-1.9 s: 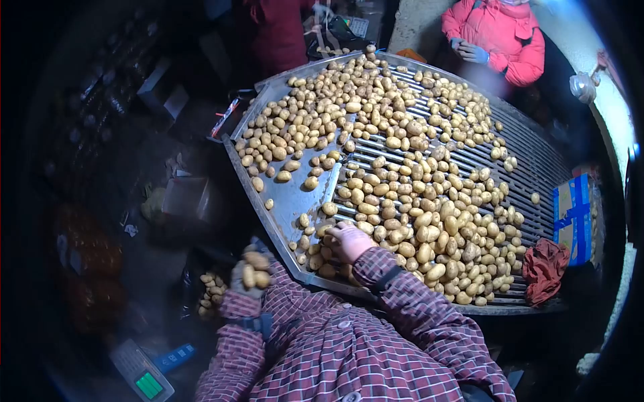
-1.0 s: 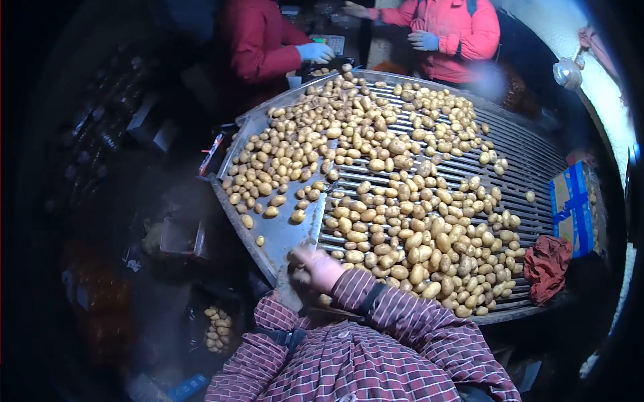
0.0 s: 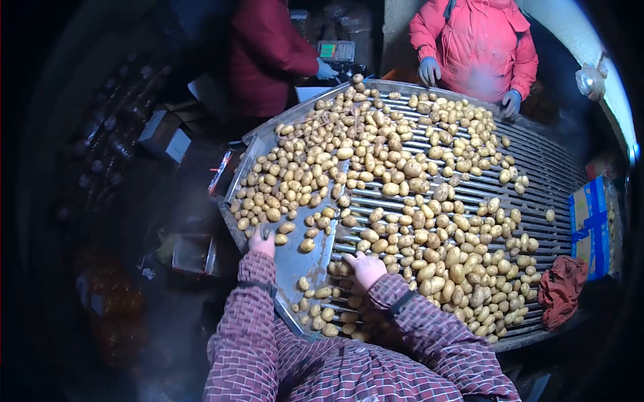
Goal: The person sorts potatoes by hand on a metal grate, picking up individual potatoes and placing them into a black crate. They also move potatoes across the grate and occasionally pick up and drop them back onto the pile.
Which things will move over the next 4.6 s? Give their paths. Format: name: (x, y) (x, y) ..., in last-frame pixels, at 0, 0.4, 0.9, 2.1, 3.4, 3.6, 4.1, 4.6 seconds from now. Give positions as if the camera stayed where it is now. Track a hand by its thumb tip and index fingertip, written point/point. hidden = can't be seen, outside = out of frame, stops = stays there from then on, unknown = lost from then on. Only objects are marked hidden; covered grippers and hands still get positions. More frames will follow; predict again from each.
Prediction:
left hand: (274, 233)/(264, 224) (286, 222)/(273, 211) (316, 280)/(345, 280) (312, 304)/(327, 299) (377, 275)/(384, 262) (358, 278)/(364, 267) (307, 305)/(304, 298) (349, 316)/(342, 298)
right hand: (355, 268)/(347, 258) (408, 270)/(396, 271) (358, 313)/(360, 283) (384, 318)/(373, 301) (408, 340)/(415, 316) (398, 344)/(395, 318) (388, 255)/(387, 236) (377, 290)/(373, 285)

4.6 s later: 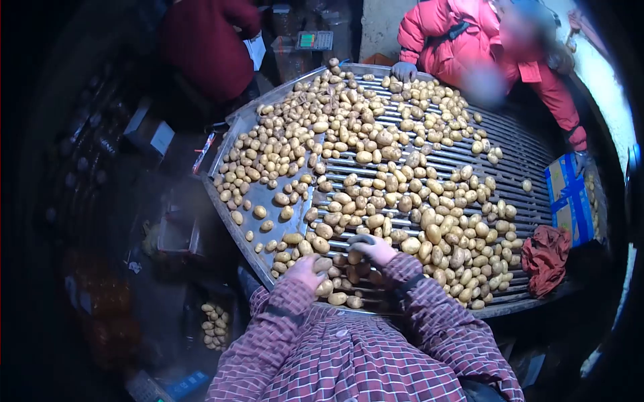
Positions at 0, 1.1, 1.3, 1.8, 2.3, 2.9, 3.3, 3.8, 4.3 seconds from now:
handful of yellow potatoes: hidden (291, 258) (227, 298) hidden hidden hidden hidden hidden hidden
oval yellow potato: hidden (361, 217) (273, 248) hidden hidden hidden hidden hidden hidden
handful of yellow potatoes: hidden hidden hidden hidden hidden hidden hidden (270, 288) (261, 298)
left hand: (327, 275)/(320, 257) (295, 268)/(291, 252) (225, 300)/(224, 291) (246, 270)/(240, 260) (286, 226)/(286, 204) (270, 262)/(274, 254) (166, 251)/(177, 241) (256, 279)/(269, 270) (260, 300)/(259, 283)
right hand: (353, 246)/(350, 243) (358, 220)/(354, 208) (267, 258)/(265, 237) (328, 288)/(325, 276) (377, 299)/(378, 286) (351, 246)/(354, 234) (361, 258)/(361, 240) (313, 292)/(301, 272) (297, 256)/(300, 250)

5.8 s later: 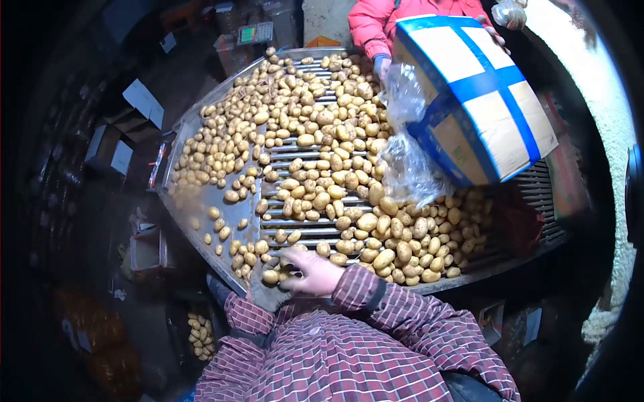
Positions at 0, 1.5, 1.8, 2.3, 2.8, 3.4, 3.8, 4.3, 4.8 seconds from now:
round yellow potato: hidden (369, 253) (275, 265) hidden hidden hidden hidden hidden hidden
left hand: (257, 260)/(281, 258) (305, 254)/(306, 241) (198, 290)/(199, 284) (191, 323)/(191, 315) (265, 262)/(259, 252) (292, 206)/(281, 182) (304, 221)/(299, 206) (292, 212)/(302, 211) (288, 239)/(292, 226)
right hand: (288, 286)/(280, 252) (361, 236)/(354, 231) (259, 249)/(255, 245) (292, 198)/(298, 181) (316, 243)/(306, 226) (342, 219)/(339, 199) (340, 213)/(341, 196) (309, 210)/(308, 202) (334, 202)/(336, 186)

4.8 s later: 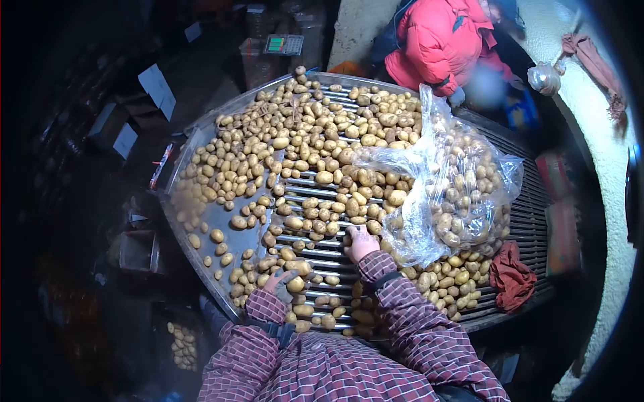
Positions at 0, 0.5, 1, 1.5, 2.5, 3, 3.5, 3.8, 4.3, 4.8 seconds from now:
handful of yellow potatoes: (297, 275) (299, 278) (186, 319) hidden hidden hidden hidden hidden hidden hidden
left hand: (295, 278)/(299, 265) (281, 268)/(297, 263) (168, 322)/(177, 311) (184, 306)/(175, 301) (243, 262)/(254, 255) (159, 259)/(157, 251) (220, 277)/(199, 262) (221, 278)/(207, 261) (258, 266)/(248, 247) (282, 281)/(287, 267)
right hand: (346, 248)/(350, 232) (347, 213)/(352, 198) (273, 250)/(271, 235) (293, 273)/(295, 248) (282, 258)/(278, 240) (390, 240)/(396, 229) (338, 277)/(346, 254) (377, 215)/(384, 196) (337, 244)/(347, 219) (472, 244)/(487, 226)

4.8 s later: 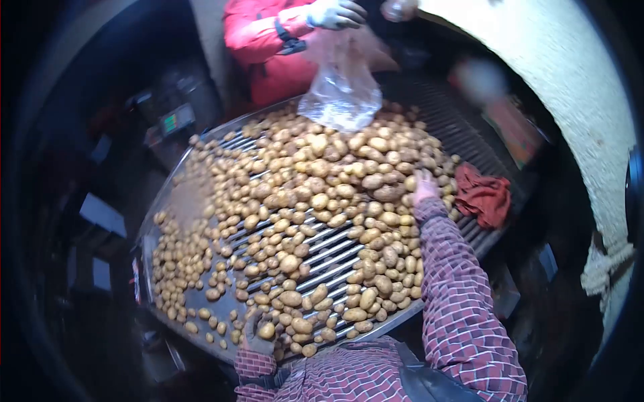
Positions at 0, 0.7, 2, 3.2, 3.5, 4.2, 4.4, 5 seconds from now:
round blemished brown potato: (417, 183) (212, 384) hidden hidden hidden hidden hidden hidden
large oblong brown potato: hidden hidden hidden (319, 231) (319, 231) (353, 261) (398, 272) hidden
left hand: (262, 323)/(261, 310) (209, 387)/(206, 369) outside (269, 332)/(256, 314) (267, 326)/(253, 309) (258, 322)/(241, 307) stops
right hand: (414, 196)/(419, 171) (235, 340)/(220, 328) (318, 290)/(315, 280) (370, 260)/(378, 242) (321, 284)/(323, 264) (365, 257)/(347, 248) (406, 271)/(394, 263) (486, 305)/(489, 305)

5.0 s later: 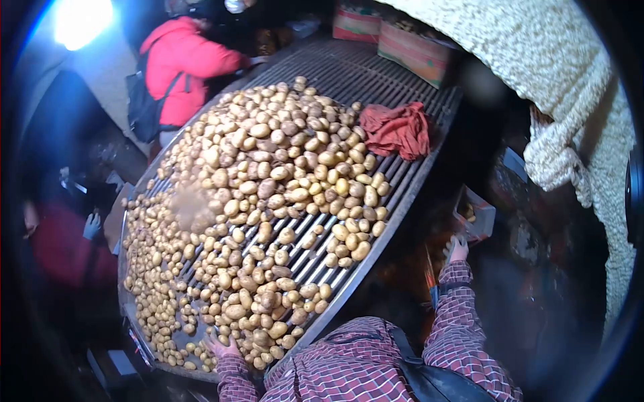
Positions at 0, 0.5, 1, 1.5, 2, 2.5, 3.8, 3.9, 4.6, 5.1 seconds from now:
right hand: (451, 236)/(456, 234) (267, 196)/(269, 186) (200, 183)/(201, 175) (211, 212)/(211, 202) (288, 272)/(274, 250) (206, 172)/(206, 162) (197, 223)/(197, 214) (194, 221)/(195, 212) (189, 194)/(188, 188) (204, 208)/(202, 199)

